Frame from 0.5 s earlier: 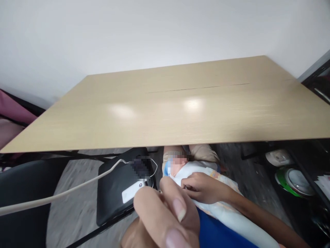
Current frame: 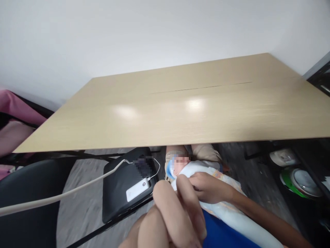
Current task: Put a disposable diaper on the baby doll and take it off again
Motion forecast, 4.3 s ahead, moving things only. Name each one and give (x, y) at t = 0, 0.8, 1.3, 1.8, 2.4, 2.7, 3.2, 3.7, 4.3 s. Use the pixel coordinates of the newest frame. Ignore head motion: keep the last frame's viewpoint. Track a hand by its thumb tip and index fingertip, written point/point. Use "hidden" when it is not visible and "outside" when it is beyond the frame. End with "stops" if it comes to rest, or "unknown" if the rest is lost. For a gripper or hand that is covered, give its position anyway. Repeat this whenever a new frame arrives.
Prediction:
thin white thread: hidden hidden (196, 180) (195, 186) (196, 189) (196, 190) (194, 189) (195, 186) (197, 184)
right hand: (184, 192)/(192, 196) (207, 171)/(207, 180) (201, 181)/(199, 182) (201, 191)/(194, 193) (203, 192)/(197, 194) (203, 193)/(199, 195) (203, 192)/(197, 195) (202, 188)/(196, 189) (196, 191)/(198, 193)

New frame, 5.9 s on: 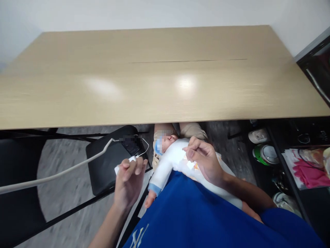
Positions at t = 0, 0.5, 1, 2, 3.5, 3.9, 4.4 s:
thin white thread: (183, 149) (177, 145) (192, 154) (192, 157) (177, 160) (166, 178) (172, 145)
left hand: (122, 164)/(129, 173) (160, 153)/(154, 153) (188, 151)/(180, 155) (186, 155)/(189, 157) (115, 173)/(119, 176) (131, 168)/(124, 177) (166, 149)/(158, 147)
right hand: (185, 152)/(187, 157) (185, 147)/(182, 145) (193, 160)/(201, 156) (196, 161)/(203, 159) (181, 159)/(182, 159) (168, 177)/(169, 177) (179, 147)/(176, 147)

